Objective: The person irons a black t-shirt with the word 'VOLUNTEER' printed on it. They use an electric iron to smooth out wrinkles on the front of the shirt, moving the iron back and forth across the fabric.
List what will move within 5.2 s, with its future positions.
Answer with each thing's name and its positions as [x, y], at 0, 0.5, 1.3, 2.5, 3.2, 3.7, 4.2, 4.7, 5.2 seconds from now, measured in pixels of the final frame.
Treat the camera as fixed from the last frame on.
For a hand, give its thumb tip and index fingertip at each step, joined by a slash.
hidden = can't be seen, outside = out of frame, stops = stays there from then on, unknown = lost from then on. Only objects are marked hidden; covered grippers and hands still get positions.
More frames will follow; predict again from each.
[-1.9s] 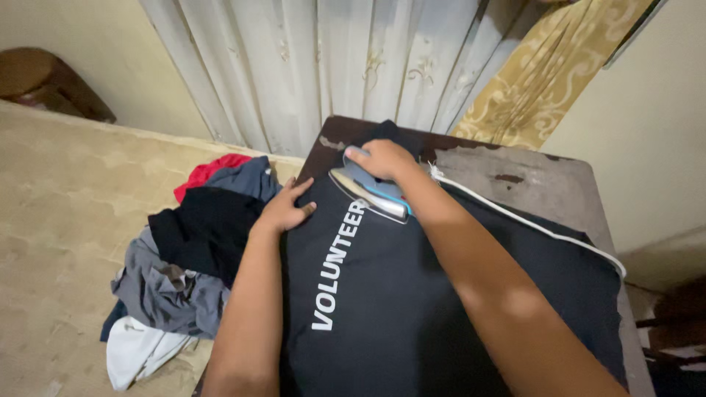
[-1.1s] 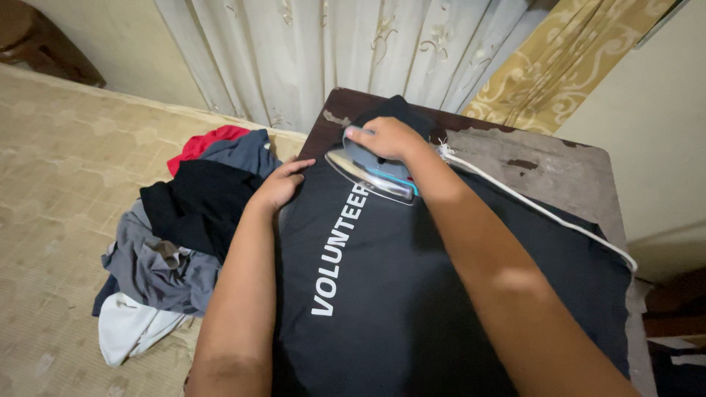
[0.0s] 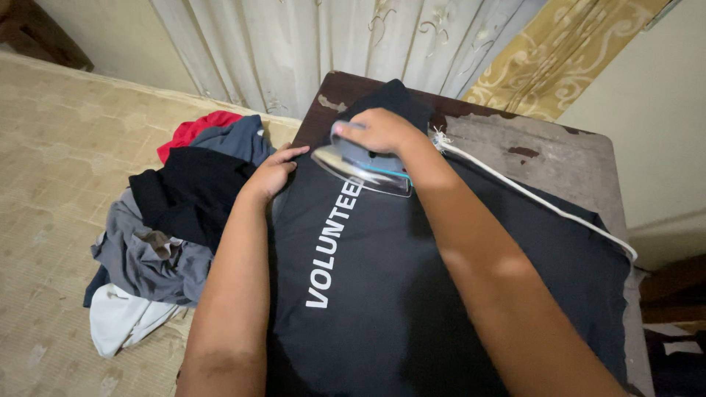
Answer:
blue-grey electric iron: [366, 163] [358, 173] [353, 176] [358, 175] [372, 162] [374, 162] [376, 155] [375, 155] [372, 161]
left hand: [295, 166]/[307, 148] [294, 166]/[311, 150] [286, 172]/[310, 150] [287, 170]/[307, 148] [286, 173]/[308, 149] [284, 176]/[307, 151] [303, 171]/[309, 152] [300, 169]/[308, 149] [296, 170]/[308, 150]
right hand: [336, 130]/[345, 136] [325, 146]/[340, 152] [319, 155]/[336, 161] [324, 145]/[343, 154] [343, 118]/[365, 134] [347, 119]/[368, 133] [353, 109]/[374, 124] [348, 110]/[370, 122] [342, 124]/[360, 131]

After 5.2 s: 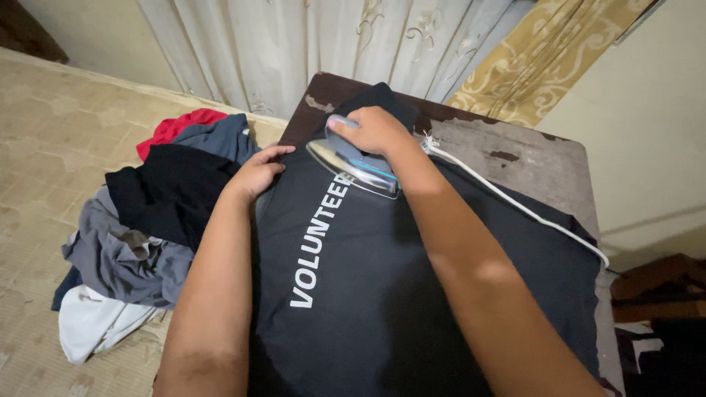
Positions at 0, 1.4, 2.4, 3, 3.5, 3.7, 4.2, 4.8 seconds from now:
blue-grey electric iron: [359, 162] [352, 163] [358, 162] [355, 163] [362, 166] [380, 167] [368, 159] [380, 167]
right hand: [329, 125]/[347, 132] [321, 125]/[342, 131] [329, 128]/[347, 136] [327, 134]/[343, 139] [335, 132]/[352, 137] [357, 131]/[378, 140] [341, 120]/[361, 127] [354, 125]/[367, 127]

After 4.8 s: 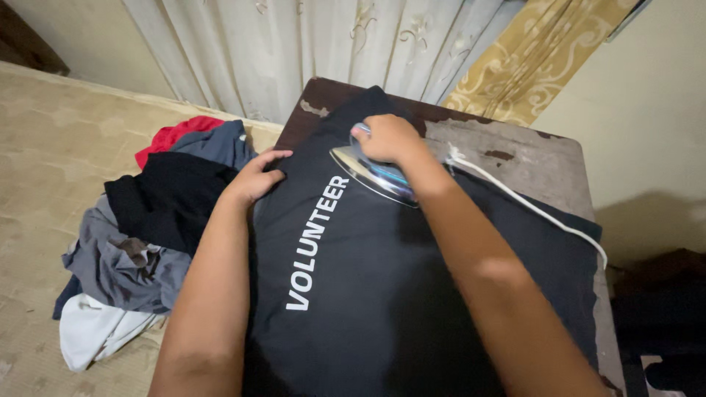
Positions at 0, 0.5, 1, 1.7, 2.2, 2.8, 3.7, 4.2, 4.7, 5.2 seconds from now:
blue-grey electric iron: [382, 171] [399, 176] [396, 174] [402, 182] [434, 185] [438, 186] [453, 187] [456, 186] [466, 183] [462, 183]
left hand: [282, 178]/[292, 156] [306, 178]/[318, 153] [343, 191]/[329, 156] stops
right hand: [353, 131]/[366, 132] [372, 141]/[385, 142] [367, 136]/[382, 142] [372, 154]/[382, 157] [406, 147]/[419, 152] [405, 155]/[418, 157] [420, 156]/[433, 161] [427, 149]/[438, 152] [440, 139]/[452, 143] [435, 142]/[446, 148]

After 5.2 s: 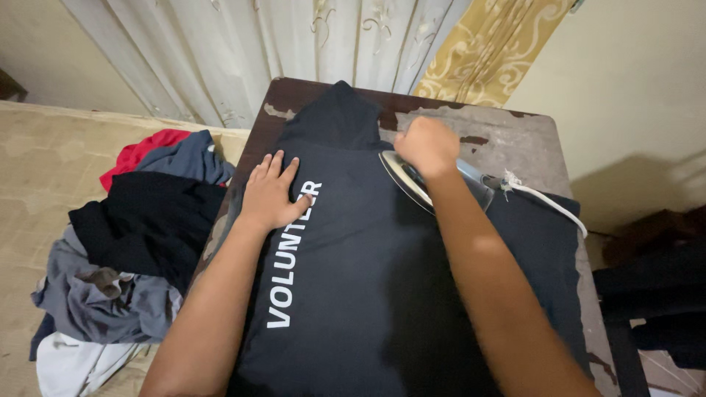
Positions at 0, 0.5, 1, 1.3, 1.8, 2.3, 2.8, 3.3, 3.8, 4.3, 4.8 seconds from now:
blue-grey electric iron: [434, 176] [430, 182] [422, 191] [422, 196] [411, 194] [391, 187] [386, 189] [382, 185] [372, 178] [371, 178] [367, 174]
left hand: [309, 199]/[294, 159] [308, 200]/[294, 159] [303, 197]/[291, 160] [301, 193]/[291, 159] [301, 190]/[290, 156] [299, 191]/[291, 158] [298, 192]/[292, 157] [310, 216]/[290, 160] [311, 224]/[281, 158] [315, 225]/[274, 157] [315, 225]/[272, 155]
right hand: [402, 137]/[415, 142] [396, 144]/[409, 153] [388, 160]/[399, 166] [382, 179]/[394, 179] [368, 179]/[378, 180] [348, 173]/[354, 169] [341, 171]/[348, 168] [341, 168]/[346, 168] [332, 150]/[338, 150] [332, 149]/[339, 149] [327, 142]/[336, 144]

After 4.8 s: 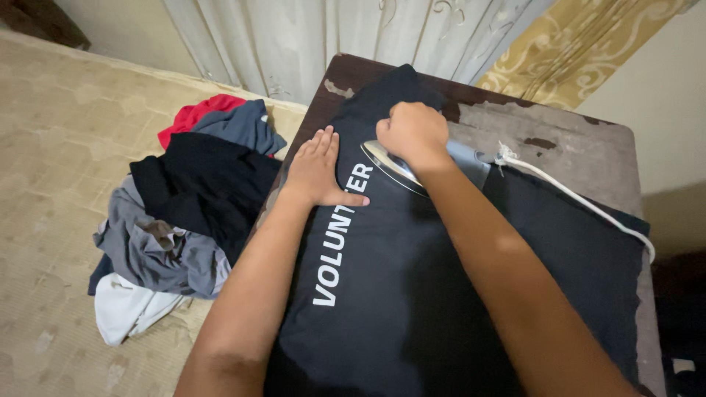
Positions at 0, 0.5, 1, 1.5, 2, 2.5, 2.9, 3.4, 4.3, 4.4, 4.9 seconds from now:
blue-grey electric iron: [425, 162] [412, 161] [409, 159] [413, 162] [415, 158] [412, 155] [405, 155] [417, 162] [475, 176] [485, 181] [499, 183]
right hand: [389, 125]/[396, 128] [377, 122]/[384, 126] [373, 122]/[384, 126] [376, 126]/[383, 129] [378, 121]/[388, 124] [376, 119]/[385, 122] [369, 116]/[378, 119] [384, 122]/[393, 123] [440, 136]/[449, 140] [450, 142]/[461, 146] [467, 142]/[475, 150]

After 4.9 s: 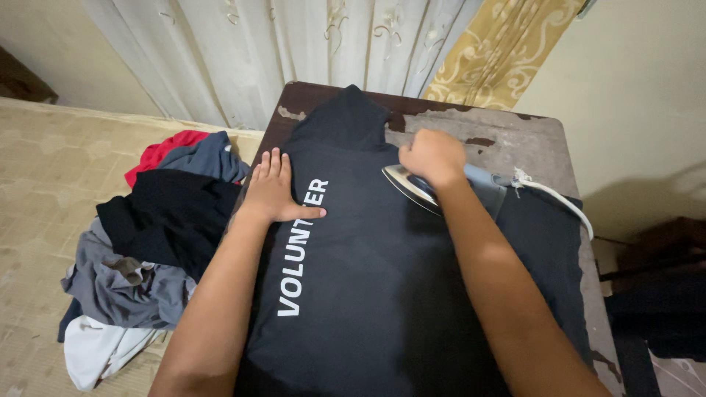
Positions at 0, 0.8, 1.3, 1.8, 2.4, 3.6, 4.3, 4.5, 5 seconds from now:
left hand: [321, 217]/[281, 155] [377, 174]/[370, 144] [375, 174]/[369, 143] [363, 167]/[368, 144] [362, 168]/[365, 149] [376, 182]/[375, 153] [378, 182]/[371, 151] [377, 183]/[372, 151] [366, 168]/[366, 137]
right hand: [409, 149]/[419, 156] [414, 131]/[426, 136] [413, 131]/[425, 136] [410, 138]/[423, 142] [418, 150]/[423, 151] [426, 154]/[438, 149] [421, 144]/[435, 141] [422, 136]/[439, 135] [418, 139]/[433, 138]

